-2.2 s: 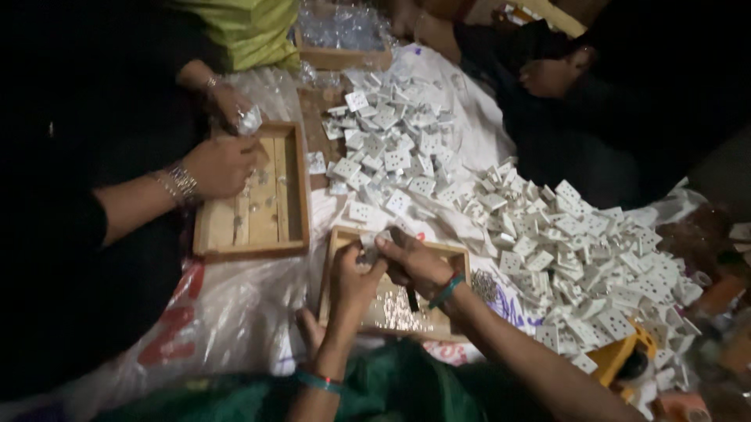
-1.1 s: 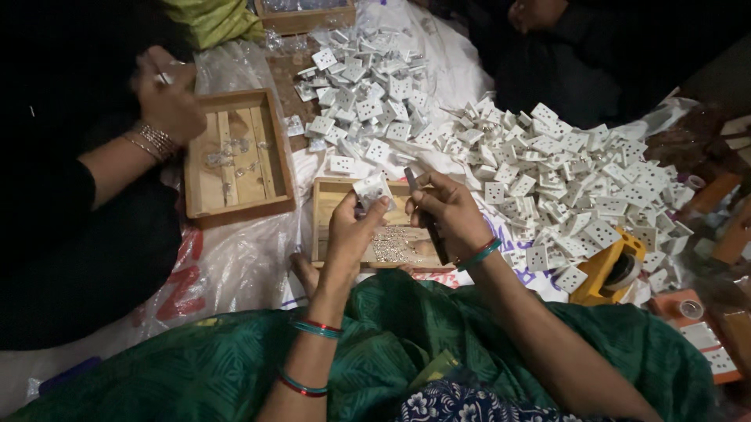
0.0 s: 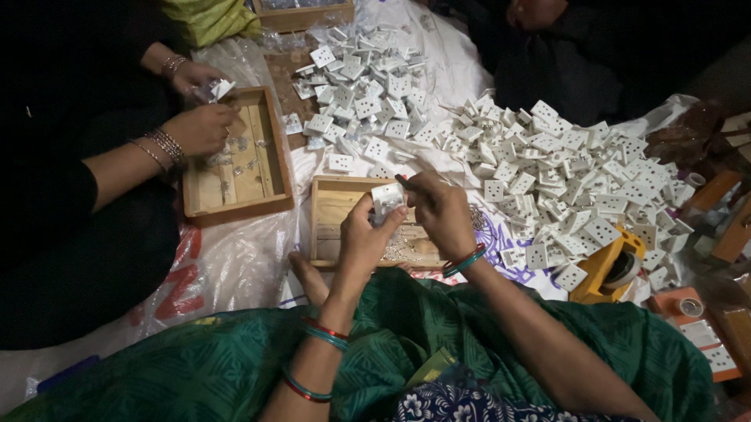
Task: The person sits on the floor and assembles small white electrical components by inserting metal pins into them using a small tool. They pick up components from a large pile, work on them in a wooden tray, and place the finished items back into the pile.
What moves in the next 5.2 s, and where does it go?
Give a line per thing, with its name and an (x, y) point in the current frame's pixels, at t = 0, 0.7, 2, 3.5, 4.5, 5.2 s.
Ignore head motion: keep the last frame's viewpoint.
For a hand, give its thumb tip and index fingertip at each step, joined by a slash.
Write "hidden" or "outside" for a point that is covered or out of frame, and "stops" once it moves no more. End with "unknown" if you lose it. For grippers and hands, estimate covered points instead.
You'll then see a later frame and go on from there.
thin black blade tool: (405, 184) (424, 190) (411, 210) (424, 208) (427, 194) (415, 228)
white socket plate: (387, 199) (376, 200) (390, 209) (387, 205) (361, 217) (379, 208)
small clear plastic wrapper: (386, 204) (373, 205) hidden (384, 210) (361, 220) (374, 215)
left hand: (403, 209)/(392, 200) (366, 194)/(374, 193) (379, 223)/(382, 199) (376, 214)/(375, 215) (354, 212)/(350, 214) (364, 199)/(363, 201)
right hand: (414, 198)/(409, 188) (416, 204)/(412, 191) (386, 213)/(401, 212) (395, 208)/(408, 196) (411, 206)/(417, 203) (388, 220)/(386, 206)

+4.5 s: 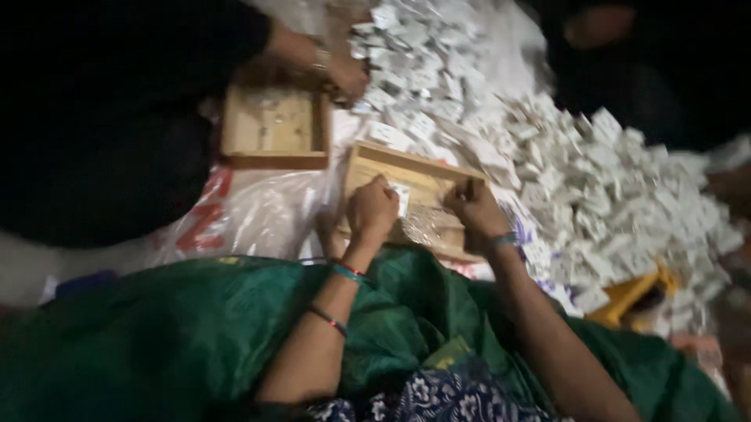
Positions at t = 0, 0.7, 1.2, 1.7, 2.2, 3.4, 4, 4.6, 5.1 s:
thin black blade tool: (469, 190) (449, 221) (441, 229) (440, 210) (443, 213) (455, 205) (444, 227) (443, 211) (454, 214)
white socket plate: (398, 197) (418, 192) (428, 193) (430, 183) (436, 179) (436, 190) (433, 193) (436, 179) (429, 182)
small clear plastic wrapper: (397, 200) (412, 199) (423, 197) (408, 188) (418, 181) hidden hidden (428, 191) (426, 199)
left hand: (392, 191)/(388, 192) (406, 180)/(404, 182) (420, 188)/(415, 187) (386, 164)/(391, 166) (412, 182)/(405, 172) (412, 197)/(408, 188) (421, 195)/(424, 197) (427, 180)/(430, 180) (420, 184)/(417, 183)
right hand: (450, 198)/(456, 196) (424, 207)/(425, 192) (420, 204)/(423, 183) (428, 190)/(434, 165) (434, 188)/(442, 166) (446, 185)/(443, 180) (443, 186)/(438, 181) (446, 178)/(438, 170) (433, 186)/(424, 175)

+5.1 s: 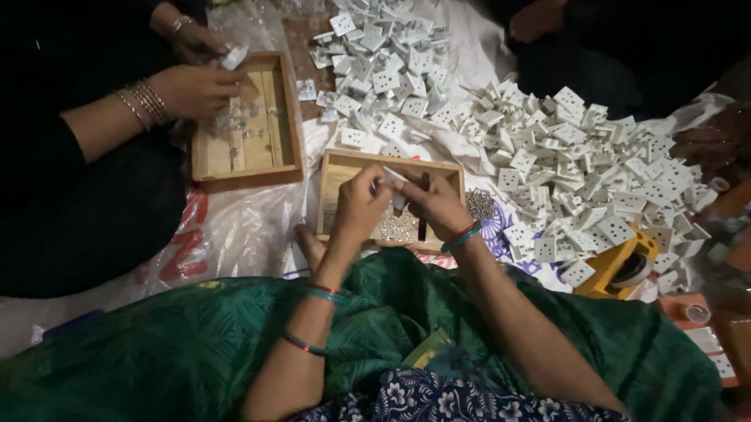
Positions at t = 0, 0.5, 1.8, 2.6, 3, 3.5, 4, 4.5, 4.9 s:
thin black blade tool: (424, 207) (438, 205) (607, 167) (407, 196) (430, 198) (433, 211) (415, 193) (415, 180) (414, 172)
white socket plate: (394, 179) (411, 181) hidden hidden hidden hidden hidden hidden hidden
small clear plastic wrapper: (394, 197) (314, 186) hidden (387, 197) (383, 199) (379, 201) (374, 203) (363, 196) (395, 177)
left hand: (386, 183)/(383, 182) (312, 158)/(322, 162) (380, 202)/(351, 161) (400, 200)/(380, 167) (396, 196)/(396, 194) (403, 223)/(401, 217) (373, 188)/(377, 176) (352, 189)/(360, 179) (404, 183)/(390, 168)
right hand: (398, 184)/(388, 173) (419, 183)/(411, 162) (583, 162)/(600, 163) (395, 203)/(386, 194) (402, 183)/(399, 167) (401, 191)/(391, 187) (394, 192)/(392, 187) (367, 206)/(365, 194) (402, 178)/(397, 169)

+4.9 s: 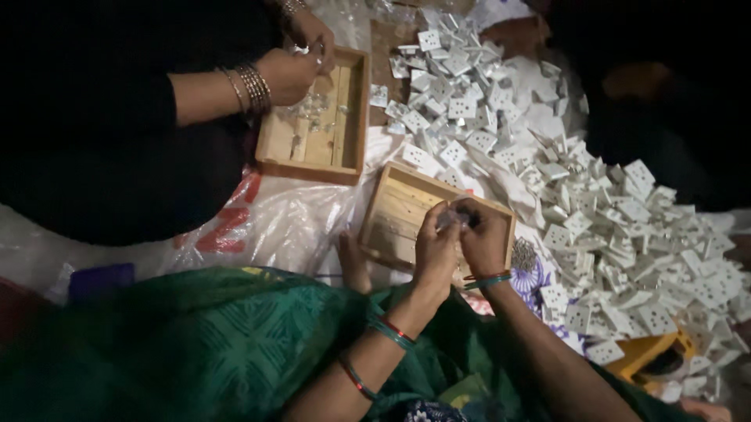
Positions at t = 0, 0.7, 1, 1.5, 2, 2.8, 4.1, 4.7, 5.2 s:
thin black blade tool: (471, 218) hidden hidden hidden (467, 208) (488, 292) (455, 247) (496, 269) (498, 268)
white socket plate: (414, 156) (414, 156) (414, 156) (421, 170) (429, 186) (426, 233) hidden hidden hidden
white socket plate: (453, 154) (453, 154) hidden hidden hidden (491, 233) (445, 212) (482, 232) (481, 236)
small clear plastic wrapper: (451, 218) (497, 17) hidden hidden hidden hidden hidden hidden hidden
small clear plastic wrapper: hidden hidden hidden hidden (428, 185) (429, 246) hidden hidden hidden
left hand: (460, 227)/(447, 208) (474, 221)/(473, 199) (476, 214)/(477, 195) (467, 216)/(467, 194) (414, 169)/(402, 160) (438, 217)/(445, 206) (451, 223)/(448, 215) (474, 246)/(474, 220) (471, 260)/(471, 228)
right hand: (456, 220)/(454, 211) (493, 44)/(504, 38) (422, 147)/(420, 138) (424, 177)/(424, 165) (438, 182)/(437, 165) (490, 241)/(480, 224) (460, 254)/(456, 253) (486, 245)/(481, 231) (474, 248)/(482, 244)

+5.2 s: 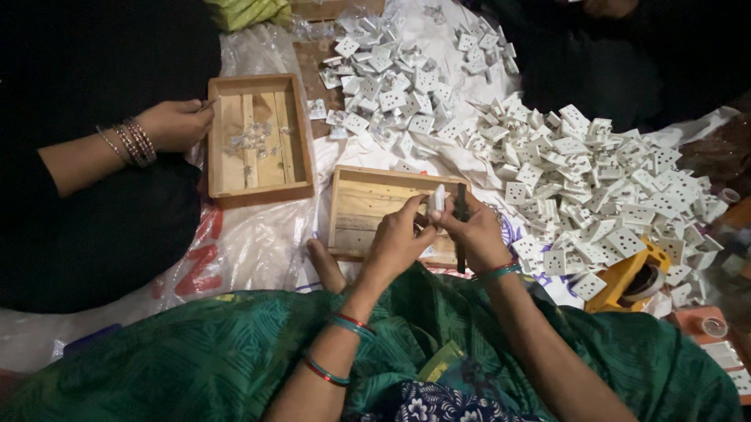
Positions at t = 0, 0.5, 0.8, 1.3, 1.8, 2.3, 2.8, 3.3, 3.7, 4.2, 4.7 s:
thin black blade tool: (461, 225) (451, 228) (448, 231) (462, 206) (513, 193) (554, 183) (556, 184) (469, 233) (463, 228) (455, 221) (473, 191)
white socket plate: hidden hidden hidden hidden hidden (407, 216) (408, 213) (413, 211) (421, 214) (431, 200) (443, 200)
white socket plate: (439, 200) (431, 211) (429, 221) (419, 204) hidden hidden hidden hidden hidden hidden hidden
small clear plastic wrapper: hidden hidden hidden hidden (399, 222) (397, 228) (399, 224) (406, 222) (421, 224) hidden hidden
left hand: (434, 225)/(428, 195) (410, 217)/(415, 205) (402, 219)/(408, 217) (401, 212)/(399, 213) (390, 214)/(394, 211) (387, 216)/(393, 214) (386, 211)/(394, 210) (395, 209)/(403, 209) (418, 214)/(408, 216) (423, 201)/(419, 205) (421, 195)/(422, 203)
right hand: (435, 213)/(442, 207) (424, 224)/(427, 216) (436, 224)/(425, 215) (430, 210)/(437, 197) (413, 217)/(413, 210) (527, 188)/(528, 187) (527, 188)/(526, 190) (455, 211)/(453, 209) (433, 210)/(435, 208) (443, 210)/(437, 199) (449, 208)/(443, 196)

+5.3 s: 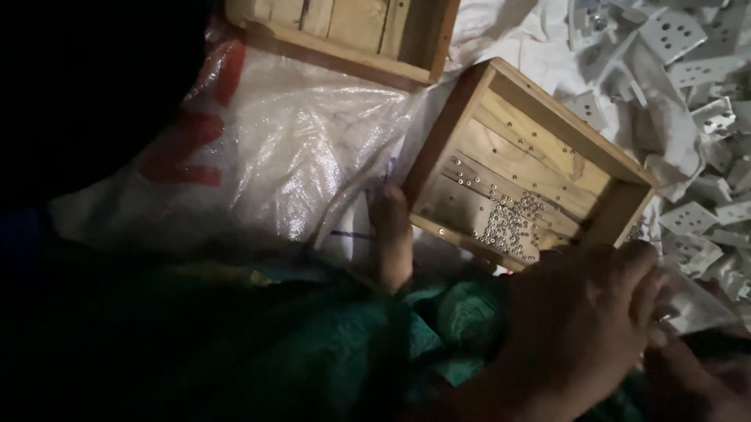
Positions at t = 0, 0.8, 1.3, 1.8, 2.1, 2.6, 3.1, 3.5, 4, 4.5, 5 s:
thin black blade tool: hidden hidden hidden hidden hidden (678, 349) (693, 369) (655, 381) (659, 418) (656, 377) hidden
white socket plate: (686, 305) (676, 319) (660, 325) (660, 334) (665, 347) (653, 316) (659, 323) (609, 354) (594, 366) outside hidden
small clear plastic wrapper: (692, 307) (675, 323) (658, 330) (651, 340) (639, 367) (607, 382) (589, 374) (563, 388) (552, 402) (522, 329) (534, 295)
left hand: (671, 282)/(646, 282) (641, 324)/(625, 293) (622, 324)/(608, 293) (632, 333)/(622, 309) (636, 335)/(658, 325) (629, 334)/(644, 323) (596, 332)/(617, 326) (596, 313)/(588, 313) (554, 310)/(557, 315) (535, 297)/(528, 300) (530, 262)/(536, 266)
right hand: (654, 334)/(663, 306) (644, 351)/(651, 291) (637, 344)/(641, 305) (667, 363)/(671, 320) (710, 365)/(685, 311) (636, 350)/(626, 301) (669, 359)/(650, 304) outside/(610, 345) outside/(639, 370) outside outside

